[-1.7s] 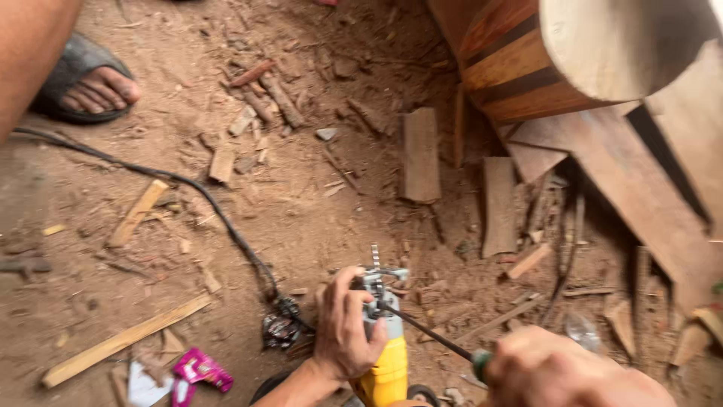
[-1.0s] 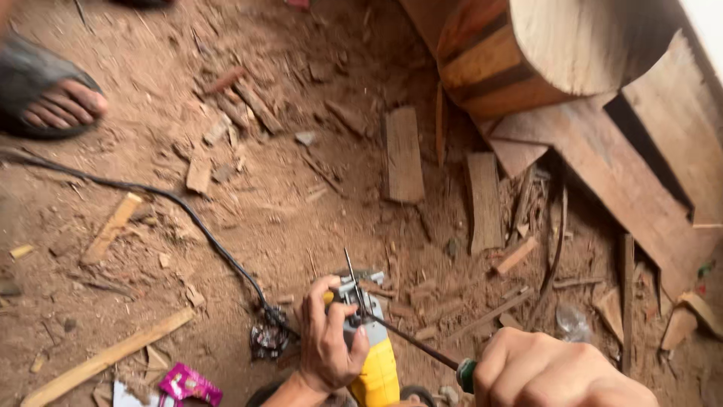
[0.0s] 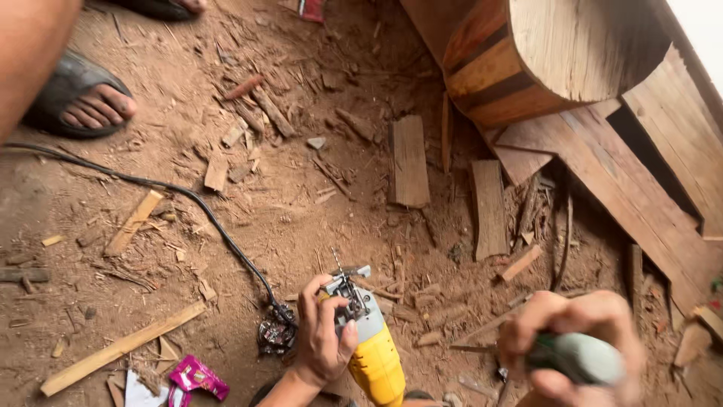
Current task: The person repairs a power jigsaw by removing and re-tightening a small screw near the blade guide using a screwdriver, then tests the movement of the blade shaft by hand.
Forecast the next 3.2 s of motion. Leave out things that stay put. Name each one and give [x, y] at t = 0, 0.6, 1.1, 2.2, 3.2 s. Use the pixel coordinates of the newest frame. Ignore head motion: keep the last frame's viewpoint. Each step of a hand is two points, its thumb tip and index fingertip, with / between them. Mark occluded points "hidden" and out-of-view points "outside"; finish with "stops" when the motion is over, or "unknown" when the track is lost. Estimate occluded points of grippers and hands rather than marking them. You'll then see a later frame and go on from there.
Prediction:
yellow power jigsaw: [368, 341] [370, 353] [373, 356] [376, 351] [381, 350]
green-handled screwdriver: [554, 357] [468, 350] [548, 363] [516, 377] outside
thin dark jigsaw blade: [337, 260] [335, 271] [338, 276] [346, 265] [352, 264]
left hand: [348, 320]/[340, 304] [347, 329]/[340, 308] [351, 332]/[343, 314] [362, 322]/[351, 307] [370, 322]/[356, 308]
right hand: [559, 371]/[556, 335] [443, 354]/[448, 344] [532, 368]/[536, 358] [555, 386]/[560, 384] outside

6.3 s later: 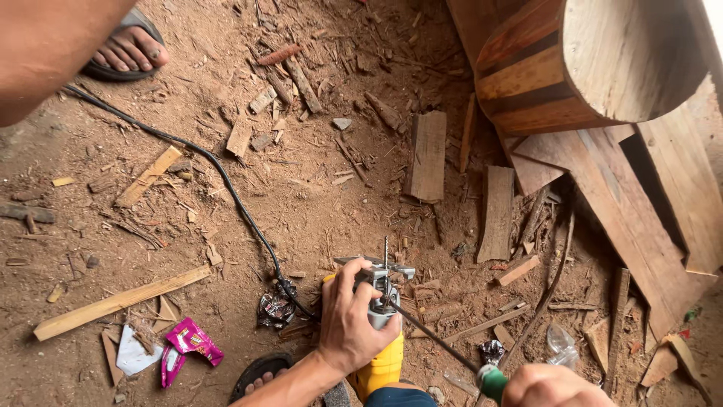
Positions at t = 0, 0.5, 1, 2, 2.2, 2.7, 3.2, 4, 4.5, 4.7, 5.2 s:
yellow power jigsaw: [380, 336] [374, 340] [371, 345] [355, 334] [355, 333] [347, 334] [345, 330] [346, 334] [349, 325] [347, 314] [343, 310]
green-handled screwdriver: hidden [483, 353] [610, 399] [462, 287] stops
thin dark jigsaw blade: [385, 251] [379, 235] [374, 222] [378, 171] [378, 161] [378, 161] [378, 161] [378, 161] [378, 161] [378, 161] [373, 149]
left hand: [395, 317]/[373, 297] [393, 314]/[371, 297] [388, 321]/[369, 301] [368, 317]/[335, 285] [368, 317]/[335, 284] [361, 317]/[331, 284] [362, 324]/[343, 302] [367, 330]/[328, 305] [358, 332]/[333, 301] [358, 330]/[333, 303] [358, 331]/[328, 305]

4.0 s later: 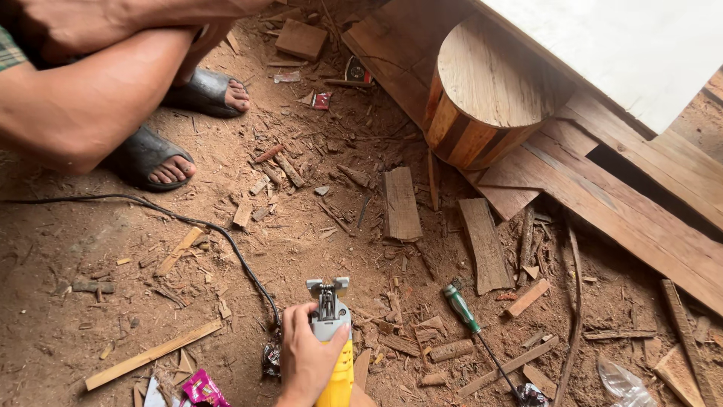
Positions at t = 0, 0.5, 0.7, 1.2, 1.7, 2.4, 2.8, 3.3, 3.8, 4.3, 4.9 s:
yellow power jigsaw: [336, 345] [333, 331] [335, 326] [330, 322] [322, 338] [313, 368] [327, 353] [324, 337] [340, 342] [341, 345] [336, 338]
thin dark jigsaw blade: [363, 211] [363, 211] [363, 211] [356, 196] [347, 223] [360, 262] [351, 275] [337, 295] [328, 290] [325, 290] [367, 269]
left hand: [343, 327]/[309, 309] [342, 336]/[318, 311] [345, 338]/[323, 318] [343, 338]/[318, 318] [333, 330]/[308, 296] [325, 352]/[306, 321] [334, 392]/[316, 344] [334, 390]/[310, 344] [352, 403]/[330, 356] outside/[331, 362] [345, 390]/[326, 347]
right hand: [330, 366]/[316, 364] [384, 261]/[378, 260] [372, 208]/[371, 208] [357, 203]/[360, 203] [359, 229]/[356, 228] [373, 272]/[366, 270] [356, 299]/[344, 300] [360, 309]/[343, 306] [361, 313]/[350, 308] [353, 315]/[353, 304] [378, 294]/[384, 296]

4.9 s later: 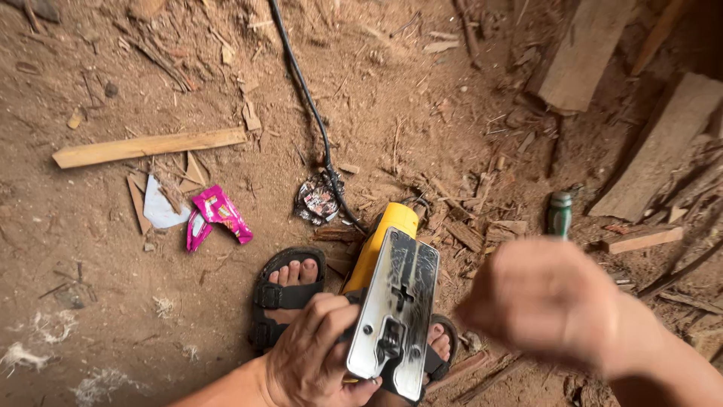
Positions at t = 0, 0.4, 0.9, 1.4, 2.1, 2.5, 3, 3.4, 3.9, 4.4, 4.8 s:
yellow power jigsaw: [387, 303] [380, 291] [381, 280] [395, 277] [406, 264] [407, 264] [409, 264] [410, 263] [410, 263] [417, 270] [417, 285]
green-handled screwdriver: [559, 226] [559, 226] [558, 266] outside hidden hidden hidden hidden hidden hidden outside
thin dark jigsaw blade: [474, 220] [491, 180] [502, 187] stops
left hand: [379, 374]/[373, 332] [392, 310]/[379, 260] [408, 258]/[392, 211] [422, 240]/[412, 200] [444, 225]/[441, 187] [447, 226]/[441, 191] [448, 225]/[442, 190] [448, 224]/[442, 191] [449, 224]/[440, 196] [452, 235]/[447, 197] [463, 279]/[457, 216]
right hand: [484, 316]/[488, 314] [521, 181]/[529, 169] [542, 223]/[574, 205] outside unknown

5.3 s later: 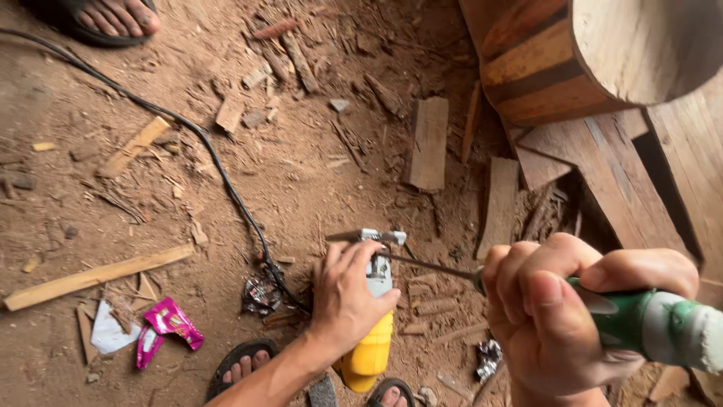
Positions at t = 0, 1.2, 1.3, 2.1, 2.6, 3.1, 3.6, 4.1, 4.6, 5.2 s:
yellow power jigsaw: [368, 312] [355, 311] [356, 318] [369, 316] [371, 298] [370, 305] [368, 309] [369, 311] [373, 304] [371, 317]
green-handled screwdriver: [554, 298] [541, 313] [552, 336] [423, 312] [447, 291] stops
left hand: [394, 292]/[376, 248] [389, 306]/[383, 258] [388, 310]/[385, 263] [385, 357]/[379, 302] [381, 356]/[378, 326] [371, 365]/[375, 346] [372, 364]/[374, 344] [370, 371]/[374, 352] [399, 365]/[382, 327] [383, 391]/[374, 346]
right hand: [541, 281]/[602, 274] [499, 320]/[566, 292] [510, 351]/[593, 280] [422, 325]/[425, 303] [391, 338]/[399, 322] [390, 342]/[397, 323] [388, 346]/[394, 329] [388, 339]/[399, 327] [392, 342]/[399, 325] [406, 266]/[404, 260]

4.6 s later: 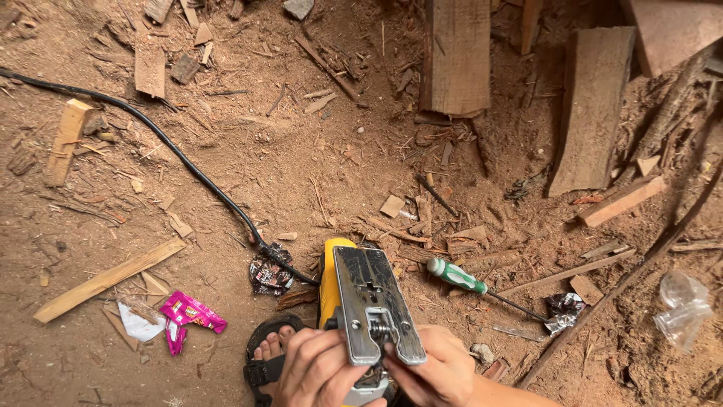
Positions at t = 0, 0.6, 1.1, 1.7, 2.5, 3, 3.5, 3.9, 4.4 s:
yellow power jigsaw: [364, 312] [363, 322] [352, 324] [353, 330] [356, 329] [364, 332] [369, 328] [365, 323] [365, 323]
thin dark jigsaw blade: [438, 196] [438, 196] [438, 196] [429, 179] [417, 173] [570, 320] [413, 392] [399, 402] [393, 389]
left hand: [383, 397]/[364, 356] [373, 403]/[358, 368] [360, 397]/[340, 367] [361, 405]/[341, 373] outside/[346, 383] outside/[360, 380] outside/[367, 385] [374, 402]/[364, 373] [375, 403]/[364, 373]
right hand: [386, 355]/[390, 348] [440, 218]/[438, 208] [441, 220]/[438, 212] [435, 180]/[433, 170] [427, 173]/[425, 170] [600, 272]/[609, 266] [453, 334]/[460, 336] [439, 342]/[447, 345] [431, 330]/[436, 336]

